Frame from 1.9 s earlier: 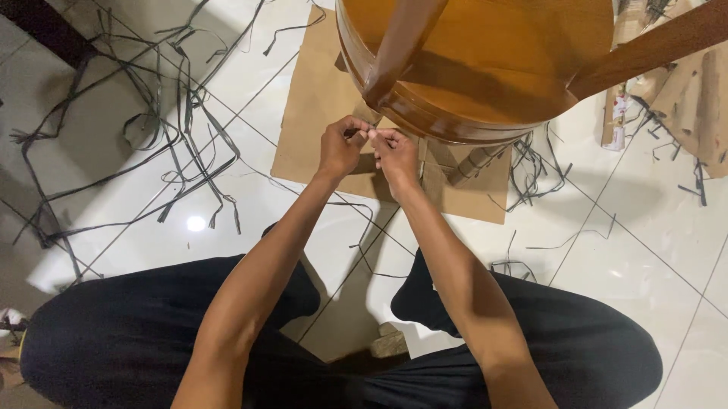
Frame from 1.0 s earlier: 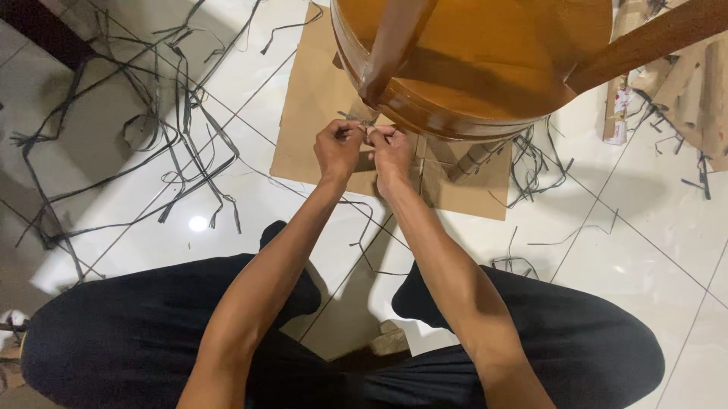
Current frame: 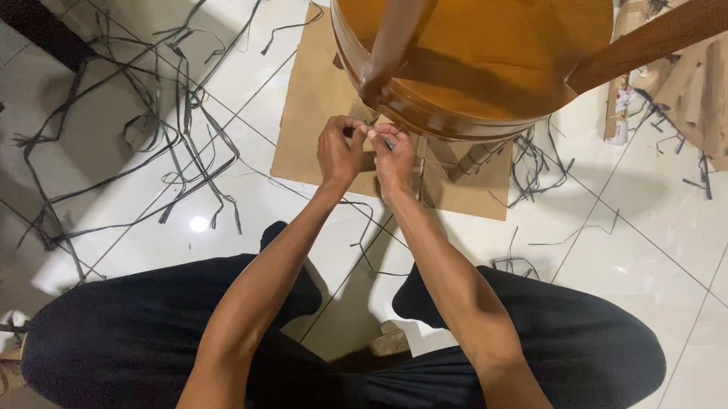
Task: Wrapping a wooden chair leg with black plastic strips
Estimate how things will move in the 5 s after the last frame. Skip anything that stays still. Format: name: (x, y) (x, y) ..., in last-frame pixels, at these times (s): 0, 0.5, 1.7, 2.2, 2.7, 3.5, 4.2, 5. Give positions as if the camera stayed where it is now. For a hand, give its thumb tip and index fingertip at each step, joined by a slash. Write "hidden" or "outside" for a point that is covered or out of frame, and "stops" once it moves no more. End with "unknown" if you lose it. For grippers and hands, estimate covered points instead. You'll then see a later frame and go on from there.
long black plastic strip: hidden hidden (488, 263) (503, 267) (509, 244) (434, 197) (343, 126) (352, 193)
left hand: (363, 130)/(361, 129) (350, 123)/(351, 125) (359, 208)/(355, 204) (368, 213)/(364, 210) (409, 215)/(407, 217) (285, 176)/(283, 178) (341, 130)/(341, 132) (349, 177)/(348, 180)
right hand: (371, 133)/(378, 129) (381, 136)/(385, 134) (502, 267)/(501, 267) (477, 269)/(482, 272) (470, 229)/(474, 227) (449, 204)/(445, 205) (377, 146)/(388, 164) (350, 205)/(341, 210)

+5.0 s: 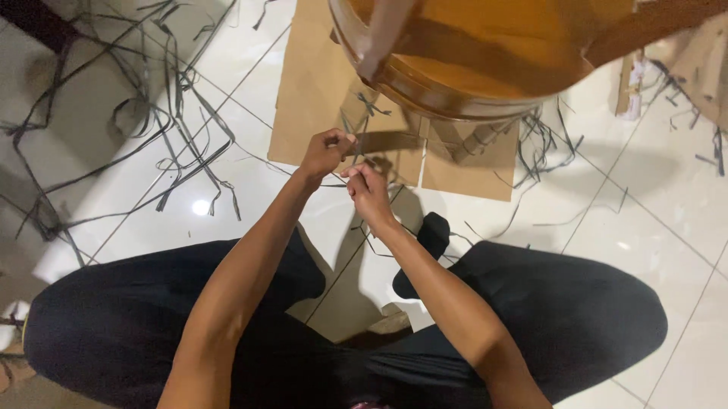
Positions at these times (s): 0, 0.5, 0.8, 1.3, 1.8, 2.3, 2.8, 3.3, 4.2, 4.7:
long black plastic strip: (356, 157) (530, 182) (515, 218) (492, 272) stops
thin black plastic strip: hidden hidden (513, 205) (513, 205) (543, 204) (608, 172) (546, 187) stops
left hand: (354, 139)/(353, 143) (335, 172)/(326, 168) (367, 193)/(361, 188) (339, 232)/(330, 228) (320, 213)/(317, 210) (319, 184)/(318, 180) (312, 215)/(310, 213) (319, 225)/(316, 221) (315, 231)/(313, 228) (305, 243)/(304, 239)
right hand: (354, 169)/(345, 175) (566, 221)/(557, 213) (539, 301)/(533, 303) (499, 228)/(499, 229) (551, 186)/(550, 186) (600, 170)/(600, 170) (515, 187)/(521, 175) (504, 186)/(501, 186) (520, 174)/(522, 175) (503, 186)/(501, 180)

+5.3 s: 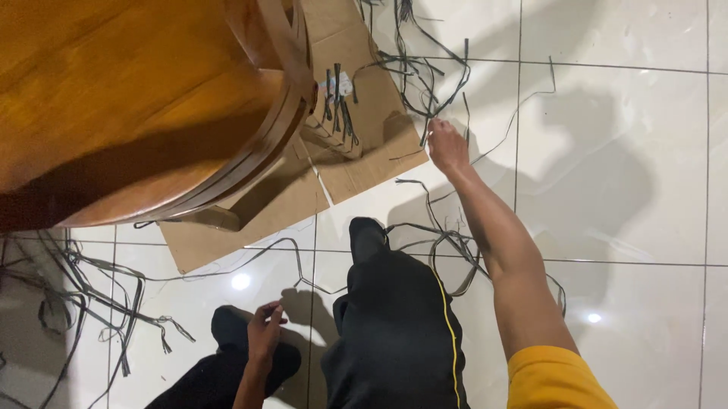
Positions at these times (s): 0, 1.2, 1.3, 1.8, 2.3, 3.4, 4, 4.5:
black plastic strip: (429, 127) (551, 3) outside (196, 323) (226, 258) (191, 179) (197, 212) (193, 208)
left hand: (279, 311)/(280, 306) (269, 293)/(270, 283) (264, 296)/(265, 286) (227, 295)/(215, 272) (248, 245)/(235, 230) (177, 191)/(180, 193) (214, 188)/(221, 184) (207, 192)/(212, 185)
right hand: (432, 135)/(434, 132) outside outside (224, 302)/(232, 294) (235, 247)/(235, 241) (262, 149)/(276, 145) (205, 231)/(199, 234) (190, 208)/(206, 216)

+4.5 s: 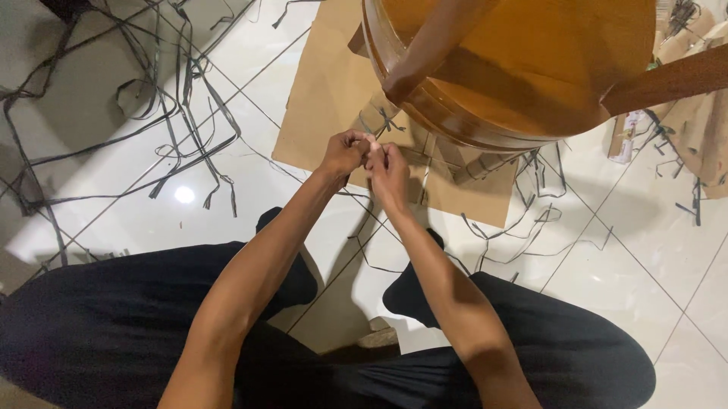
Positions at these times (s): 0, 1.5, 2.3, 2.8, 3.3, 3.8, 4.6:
left hand: (368, 141)/(373, 139) (369, 138)/(376, 134) (357, 133)/(371, 134) (362, 133)/(369, 132) (356, 124)/(366, 122) (367, 126)/(361, 125) (354, 125)/(357, 134)
right hand: (375, 146)/(372, 159) (378, 167)/(373, 176) (380, 170)/(375, 178) (380, 171)/(375, 179) (380, 171)/(375, 182) (378, 173)/(373, 184) (392, 166)/(390, 172)

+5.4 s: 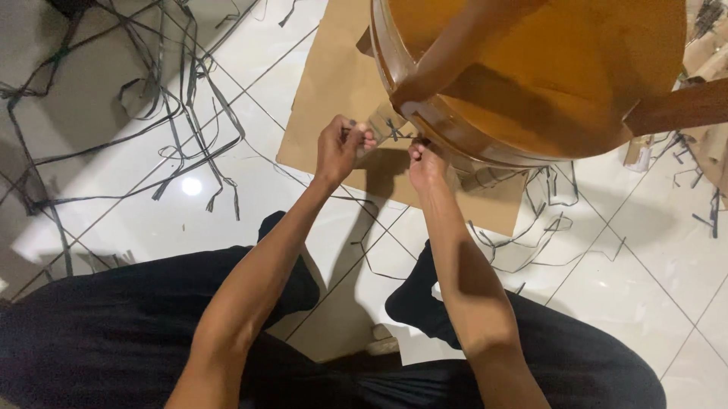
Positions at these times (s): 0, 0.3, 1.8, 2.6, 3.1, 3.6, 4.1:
black plastic strip: (387, 139) (401, 140) (395, 141) (396, 140) (401, 144) stops
left hand: (364, 124)/(360, 128) (384, 138)/(378, 137) (384, 141)/(385, 140) (382, 143)/(385, 139) (371, 144)/(363, 133) (359, 234)/(357, 225) (380, 267)/(376, 257)
right hand: (421, 151)/(430, 145) (429, 152)/(435, 144) (391, 143)/(388, 145) (393, 138)/(387, 143) (409, 155)/(400, 159) (440, 225)/(437, 226) (521, 212)/(520, 206)

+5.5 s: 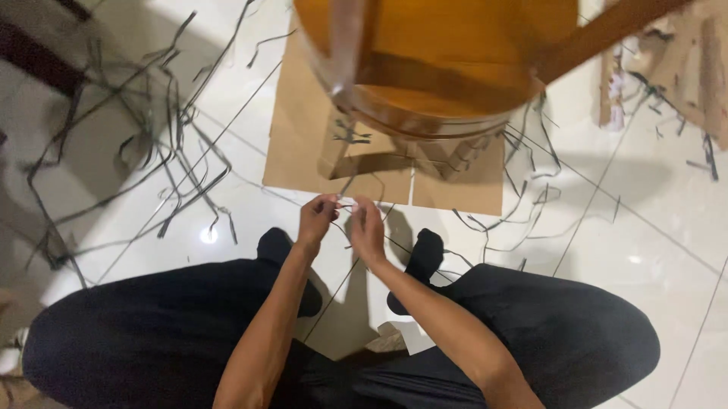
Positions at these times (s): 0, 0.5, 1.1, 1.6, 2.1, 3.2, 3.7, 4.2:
black plastic strip: (346, 204) (379, 157) (376, 155) (341, 167) (341, 169) (337, 169) (343, 158) (339, 165)
left hand: (335, 200)/(339, 199) (313, 164)/(314, 154) (329, 148)/(327, 151) (342, 162)/(345, 162) (340, 165)/(344, 166) (339, 159)/(340, 157) (345, 161)/(342, 159) (338, 162)/(343, 171)
right hand: (354, 207)/(354, 201) (379, 163)/(379, 161) (369, 154)/(376, 159) (341, 168)/(337, 169) (339, 180)/(330, 177) (342, 170)/(343, 181) (355, 150)/(348, 156) (343, 162)/(337, 167)

